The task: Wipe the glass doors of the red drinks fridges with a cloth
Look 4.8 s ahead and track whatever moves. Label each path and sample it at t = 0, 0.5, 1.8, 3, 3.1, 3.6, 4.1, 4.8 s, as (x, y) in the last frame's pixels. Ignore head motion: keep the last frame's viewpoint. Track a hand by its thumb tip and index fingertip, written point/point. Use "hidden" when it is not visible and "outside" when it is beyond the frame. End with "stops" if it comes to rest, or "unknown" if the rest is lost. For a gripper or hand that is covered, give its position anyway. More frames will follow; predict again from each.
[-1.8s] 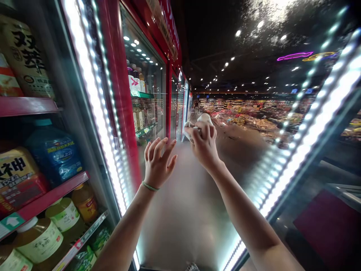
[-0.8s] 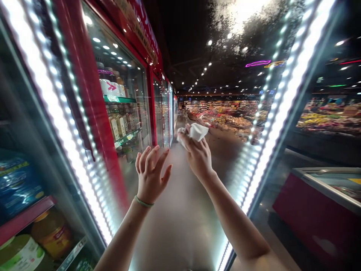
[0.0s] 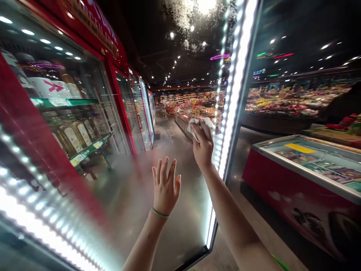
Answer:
white wiping cloth: (200, 126) (206, 131) (220, 137) (209, 145) (214, 142) (213, 145) (201, 143) (200, 143)
left hand: (176, 175)/(175, 160) (180, 169)/(180, 155) (181, 167)/(182, 153) (181, 166)/(182, 153) (181, 166)/(182, 153) (181, 167)/(181, 154) (180, 168)/(180, 155) (179, 169)/(177, 155)
right hand: (193, 136)/(185, 127) (204, 135)/(201, 129) (211, 142)/(210, 136) (207, 152)/(207, 141) (207, 151)/(207, 140) (205, 151)/(205, 140) (196, 150)/(191, 143) (192, 149)/(189, 143)

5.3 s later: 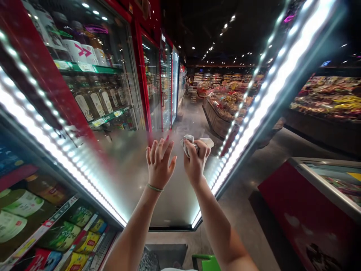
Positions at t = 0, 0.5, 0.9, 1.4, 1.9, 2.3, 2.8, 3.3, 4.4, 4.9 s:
white wiping cloth: (196, 144) (195, 139) (193, 142) (185, 143) (192, 144) (186, 145) (191, 142) (182, 140) (180, 140) (178, 141)
left hand: (172, 157)/(171, 143) (159, 154)/(152, 140) (147, 155)/(141, 142) (144, 156)/(137, 143) stops
right hand: (190, 145)/(188, 138) (187, 144)/(185, 137) (184, 145)/(183, 139) (182, 145)/(181, 139) (185, 146)/(184, 138) (182, 145)/(182, 139) (180, 143)/(182, 140) (176, 141)/(177, 137) (173, 140)/(173, 136) (172, 145)/(170, 140)

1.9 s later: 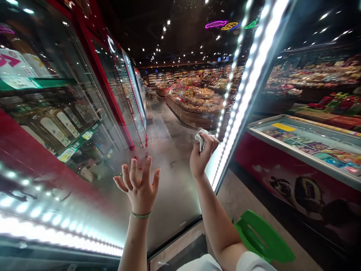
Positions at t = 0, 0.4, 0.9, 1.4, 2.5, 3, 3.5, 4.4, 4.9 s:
white wiping cloth: (205, 139) (199, 142) (204, 137) (194, 139) (194, 139) (192, 140) (189, 147) (187, 144) (190, 137)
right hand: (197, 143)/(196, 136) (195, 143)/(193, 138) (193, 142)/(193, 138) (188, 142)/(188, 137) (186, 141)/(185, 137) (185, 147)/(184, 142) (183, 148)/(181, 145) (180, 146)/(178, 142) (181, 143)/(178, 139)

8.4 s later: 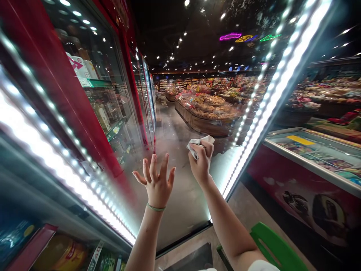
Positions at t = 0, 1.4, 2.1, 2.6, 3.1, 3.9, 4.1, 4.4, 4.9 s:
white wiping cloth: (200, 145) (192, 145) (188, 143) (181, 141) (178, 149) (186, 144) (177, 147) (180, 142) (175, 150)
left hand: (171, 167)/(166, 155) (161, 170)/(154, 157) stops
right hand: (192, 145)/(189, 142) (182, 147)/(178, 144) (178, 148)/(174, 144) (174, 149)/(170, 145) (170, 151)/(166, 149) (175, 150)/(171, 148) (172, 151)/(168, 149) (173, 151)/(169, 148) (167, 153)/(164, 151)

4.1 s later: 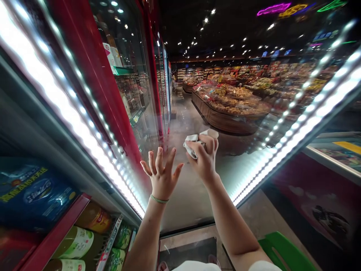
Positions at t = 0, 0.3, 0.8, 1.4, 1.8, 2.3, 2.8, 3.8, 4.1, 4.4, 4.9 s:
white wiping cloth: (200, 141) (204, 135) (197, 144) (195, 133) (181, 135) (174, 148) (179, 140) (157, 146) (147, 148) (136, 143) (136, 152)
left hand: (180, 162)/(173, 149) (180, 163)/(173, 150) (180, 163)/(173, 149) (170, 165)/(163, 151) (165, 168)/(155, 153) (160, 170)/(146, 156) (159, 171)/(143, 157) (148, 177)/(131, 165) (125, 175)/(115, 164) (114, 177)/(108, 163) (110, 180)/(104, 165)
right hand: (194, 144)/(191, 142) (195, 144)/(192, 141) (188, 146)/(185, 143) (184, 143)/(181, 140) (174, 145)/(170, 141) (167, 150)/(162, 147) (165, 147)/(163, 144) (149, 152)/(143, 150) (144, 154)/(136, 153) (136, 151)/(129, 150) (128, 156)/(123, 157)

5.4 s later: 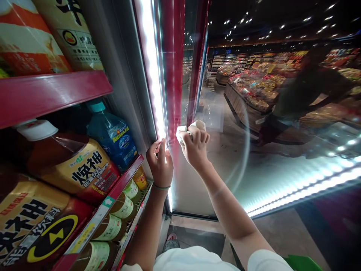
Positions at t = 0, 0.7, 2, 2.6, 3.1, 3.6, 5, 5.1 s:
white wiping cloth: (190, 130) (185, 130) (213, 139) (225, 146) (230, 146) (263, 155) (290, 159) (283, 155)
left hand: (165, 151)/(165, 138) (162, 157)/(162, 144) (199, 158)/(184, 142) (201, 159)/(191, 142) (205, 160)/(195, 143) (222, 168)/(213, 151) (243, 170)/(235, 153) (242, 170)/(237, 153)
right hand: (186, 138)/(181, 138) (180, 139)/(175, 137) (203, 143)/(199, 139) (212, 147)/(208, 144) (222, 150)/(219, 147) (243, 155)/(242, 151) (278, 160)/(279, 154) (276, 160)/(274, 154)

